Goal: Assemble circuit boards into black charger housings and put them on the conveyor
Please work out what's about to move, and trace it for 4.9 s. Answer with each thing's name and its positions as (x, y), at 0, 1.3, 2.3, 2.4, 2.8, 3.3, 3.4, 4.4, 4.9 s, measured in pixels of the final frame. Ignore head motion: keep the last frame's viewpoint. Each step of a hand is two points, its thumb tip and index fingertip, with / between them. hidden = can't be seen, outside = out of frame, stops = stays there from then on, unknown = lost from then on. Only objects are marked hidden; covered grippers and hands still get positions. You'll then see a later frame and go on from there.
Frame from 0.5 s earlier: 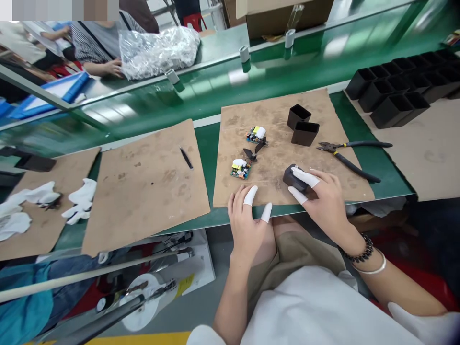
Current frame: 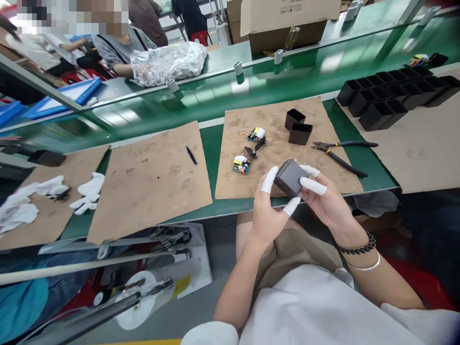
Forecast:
black charger housing with board inside: (290, 178) (274, 189) (274, 72) stops
black charger housing: (300, 134) (300, 134) (300, 134) (300, 134) (300, 134) (300, 134) (300, 134) (294, 172) (301, 172)
circuit board with wired plug cap: (419, 60) (419, 60) (419, 60) (419, 60) (419, 60) hidden hidden hidden (326, 159)
left hand: (296, 197)/(274, 168) (262, 178)/(270, 181) unknown
right hand: (296, 180)/(296, 170) (291, 199)/(276, 169) unknown

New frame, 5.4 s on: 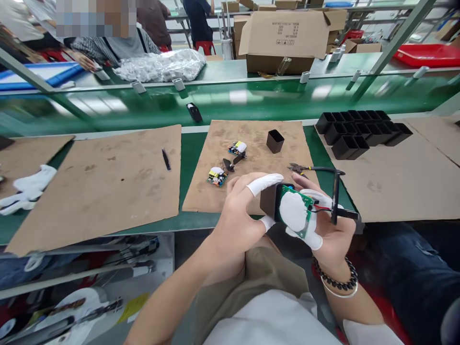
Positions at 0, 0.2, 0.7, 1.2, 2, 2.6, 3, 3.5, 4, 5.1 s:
black charger housing: (272, 201) (271, 203) (272, 206) (274, 208) (269, 209) (266, 195) (262, 188) (258, 189) (260, 196) (256, 204)
circuit board with wired plug cap: (297, 211) (298, 214) (296, 215) (294, 215) (270, 205) (274, 191) hidden hidden hidden (275, 203)
left hand: (267, 208)/(279, 180) (269, 209)/(280, 182) (266, 212)/(283, 184) (267, 211)/(283, 186) (279, 233)/(274, 194) (269, 205)/(264, 182) (253, 200)/(248, 182) (235, 199)/(227, 185) (261, 214)/(256, 185) (266, 214)/(261, 190)
right hand: (289, 222)/(298, 195) (288, 228)/(295, 198) (282, 230)/(292, 202) (282, 227)/(292, 200) (285, 214)/(296, 174) (279, 194)/(274, 190) (266, 194)/(265, 188) (263, 197)/(260, 193) (261, 204)/(264, 194) (270, 192)/(269, 185)

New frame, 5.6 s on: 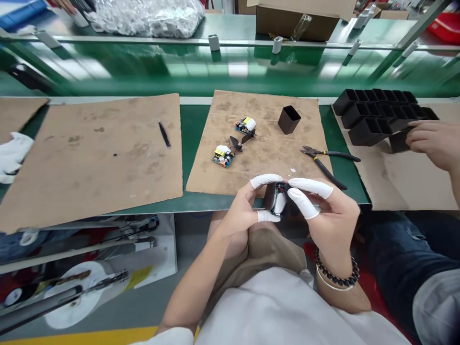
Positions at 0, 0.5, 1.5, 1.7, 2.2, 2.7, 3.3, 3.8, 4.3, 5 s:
black charger housing: (275, 197) (289, 196) (250, 148) (284, 77) (277, 63) (185, 53) stops
black charger housing: (289, 120) (289, 120) (289, 120) (289, 120) (289, 120) (261, 181) (262, 182) (264, 182) (252, 178) (250, 189)
circuit board with wired plug cap: (280, 199) (281, 193) (283, 180) hidden hidden hidden hidden hidden hidden hidden
circuit board with wired plug cap: (246, 126) (246, 126) (246, 126) (246, 126) (246, 126) (246, 126) (246, 126) (246, 118) (260, 134) (306, 190)
left hand: (287, 221)/(280, 181) (306, 209)/(281, 153) (267, 168)/(268, 161) (274, 177)/(263, 161) (273, 188)/(273, 172) (270, 186)/(254, 159) (268, 190)/(255, 163) (266, 190)/(256, 163) (265, 188)/(249, 160) (268, 193)/(241, 164)
right hand: (290, 190)/(289, 183) (274, 193)/(269, 192) (277, 183)/(271, 160) (285, 98)/(284, 80) (276, 72)/(285, 61) (253, 157)/(258, 150) (247, 125)/(233, 123) (262, 115)/(253, 114) unknown

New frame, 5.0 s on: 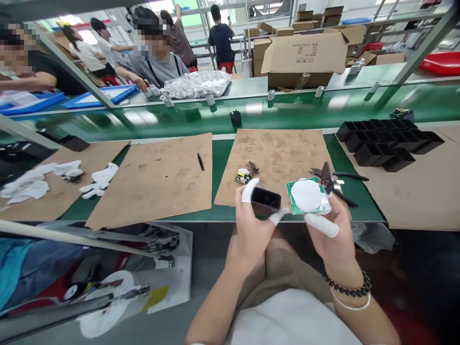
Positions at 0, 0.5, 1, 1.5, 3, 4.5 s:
black charger housing: (265, 201) (266, 199) (274, 198) (280, 201) (281, 208) (281, 196)
circuit board with wired plug cap: (308, 196) (304, 197) (294, 203) (298, 203) (293, 211) hidden
left hand: (280, 204)/(258, 180) (276, 212)/(256, 181) (268, 208)/(279, 179) (276, 207)/(287, 181) (269, 212)/(287, 189) (281, 206)/(279, 187)
right hand: (296, 212)/(305, 188) (295, 205)/(303, 190) (291, 214)/(294, 189) (294, 215)/(298, 187) (293, 218)/(291, 197) (288, 197)/(283, 196)

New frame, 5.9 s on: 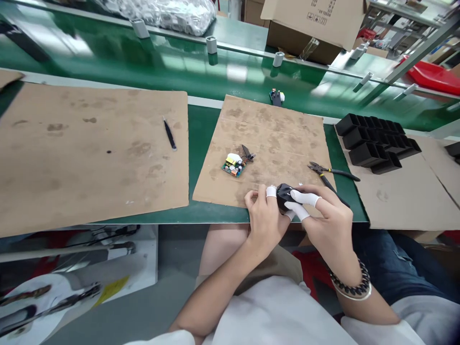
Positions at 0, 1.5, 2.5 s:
black charger housing: (285, 197) (296, 183) (275, 217)
left hand: (281, 203)/(279, 192) (268, 217)/(258, 194) (280, 226)/(277, 196)
right hand: (294, 199)/(289, 197) (296, 191)/(295, 185) (287, 219)/(283, 198)

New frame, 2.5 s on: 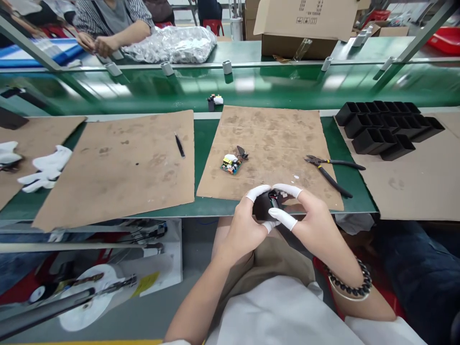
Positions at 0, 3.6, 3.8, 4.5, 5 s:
black charger housing: (266, 206) hidden (267, 53) (264, 69) (264, 69)
circuit board with wired plug cap: (216, 101) (253, 197) stops
left hand: (274, 216)/(269, 188) (240, 177)/(238, 175) (240, 177)/(239, 175) (214, 177)/(208, 164) (212, 179)/(207, 171)

